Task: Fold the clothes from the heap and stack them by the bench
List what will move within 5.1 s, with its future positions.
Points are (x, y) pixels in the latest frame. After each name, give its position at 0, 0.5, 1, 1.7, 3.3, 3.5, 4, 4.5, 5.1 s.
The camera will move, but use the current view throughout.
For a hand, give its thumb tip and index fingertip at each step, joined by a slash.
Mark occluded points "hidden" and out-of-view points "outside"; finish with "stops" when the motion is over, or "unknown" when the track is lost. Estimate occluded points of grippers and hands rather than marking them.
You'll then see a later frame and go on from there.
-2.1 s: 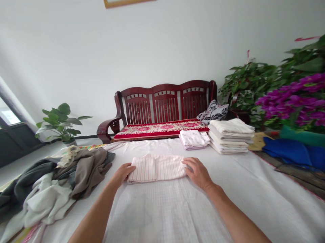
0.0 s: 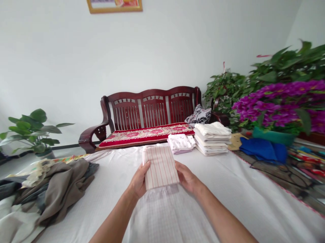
pink striped garment: (160, 166) (155, 159) (152, 164) (150, 164) (179, 138) (178, 138) (179, 140) stops
left hand: (152, 162)/(153, 158) (145, 156)/(149, 153) (142, 164)/(144, 160) (141, 166)/(143, 162) (146, 177)/(143, 172) (146, 177)/(144, 172) (146, 176)/(145, 172) (144, 175)/(144, 172) (113, 177)/(116, 169)
right hand: (174, 164)/(170, 161) (176, 160)/(165, 168) (172, 160)/(167, 161) (165, 162)/(158, 156) (188, 143)/(188, 137) (175, 136)/(173, 132) (172, 140)/(173, 137) (163, 153)/(161, 151) (160, 176)/(157, 171)

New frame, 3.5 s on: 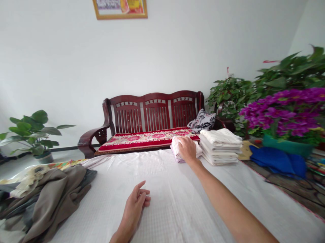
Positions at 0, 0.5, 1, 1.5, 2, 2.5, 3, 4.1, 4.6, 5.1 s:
dark grey lace-cuffed trousers: (7, 192) (7, 192) (7, 192) (7, 192) (7, 192) outside outside (120, 190) (152, 190) (158, 197)
left hand: (148, 190)/(146, 183) (148, 189)/(147, 183) (146, 188)/(146, 183) (112, 189)/(116, 179) (0, 226)/outside outside unknown
right hand: (180, 142)/(178, 138) (176, 146)/(177, 143) (167, 161)/(164, 159) (163, 187)/(160, 181) (163, 186)/(161, 180) (163, 186)/(161, 180) (163, 186)/(161, 180) (154, 198)/(153, 178) (176, 168)/(173, 170) (179, 168)/(174, 169)

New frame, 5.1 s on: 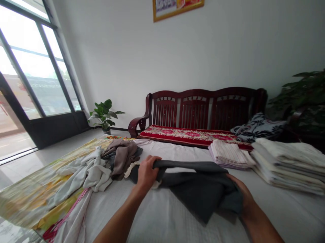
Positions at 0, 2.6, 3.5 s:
dark grey lace-cuffed trousers: (198, 186) (198, 195) (199, 198)
left hand: (157, 168)/(162, 161) (139, 162)/(138, 155) (149, 162)/(147, 161)
right hand: (223, 170)/(215, 169) (249, 182)/(242, 187) (257, 188)/(257, 183)

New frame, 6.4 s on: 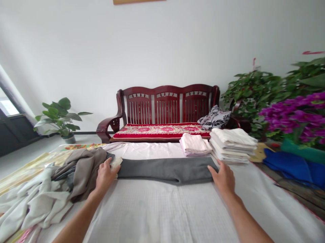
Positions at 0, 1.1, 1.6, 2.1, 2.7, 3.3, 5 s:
left hand: (118, 164)/(112, 159) (120, 174)/(124, 172) (119, 173)/(123, 171) (133, 179)/(140, 177) (180, 188)/(183, 181) (182, 194)/(184, 188) (119, 166)/(117, 166)
right hand: (210, 164)/(215, 159) (180, 179)/(181, 183) (178, 182)/(177, 182) (202, 168)/(199, 162) (214, 164)/(216, 163) (216, 167)/(213, 159) (151, 175)/(150, 163)

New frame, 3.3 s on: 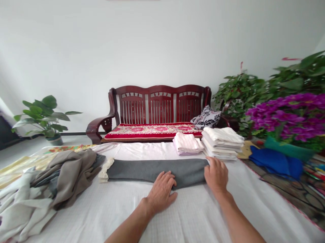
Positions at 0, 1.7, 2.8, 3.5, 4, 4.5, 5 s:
dark grey lace-cuffed trousers: (158, 169) (161, 171) (176, 172) (167, 172) (162, 172) (161, 171) (160, 169)
left hand: (174, 193)/(177, 187) (110, 167)/(108, 168) (145, 166)/(146, 158) (133, 164)/(134, 162) (128, 167)/(129, 159) (171, 171)/(171, 165) (179, 182)/(177, 168)
right hand: (207, 164)/(205, 157) (144, 175)/(143, 163) (161, 164)/(159, 159) (173, 159)/(171, 155) (201, 159)/(204, 156) unknown

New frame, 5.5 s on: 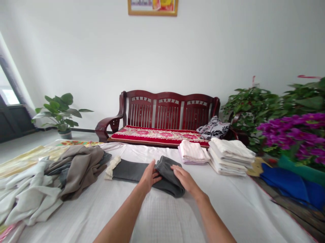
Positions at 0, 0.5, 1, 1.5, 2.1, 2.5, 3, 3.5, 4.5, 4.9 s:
dark grey lace-cuffed trousers: (158, 175) (156, 175) (155, 176) (157, 176) (159, 174) (158, 173) (142, 166) (130, 165) (131, 168) (146, 173)
left hand: (154, 160)/(157, 162) (151, 172)/(149, 163) (150, 171)/(151, 162) (158, 176)/(157, 166) (155, 170)/(156, 162) (158, 181)/(158, 169) (144, 175)/(148, 177) (117, 186)/(127, 182) (118, 168)/(111, 161) (135, 159)/(129, 154)
right hand: (174, 168)/(170, 166) (168, 177)/(165, 170) (168, 177)/(166, 171) (177, 171)/(178, 168) (177, 166)/(174, 170) (175, 170)/(172, 173) (152, 170)/(149, 162) (132, 175)/(132, 164) (143, 164)/(146, 156) (159, 170)/(159, 168)

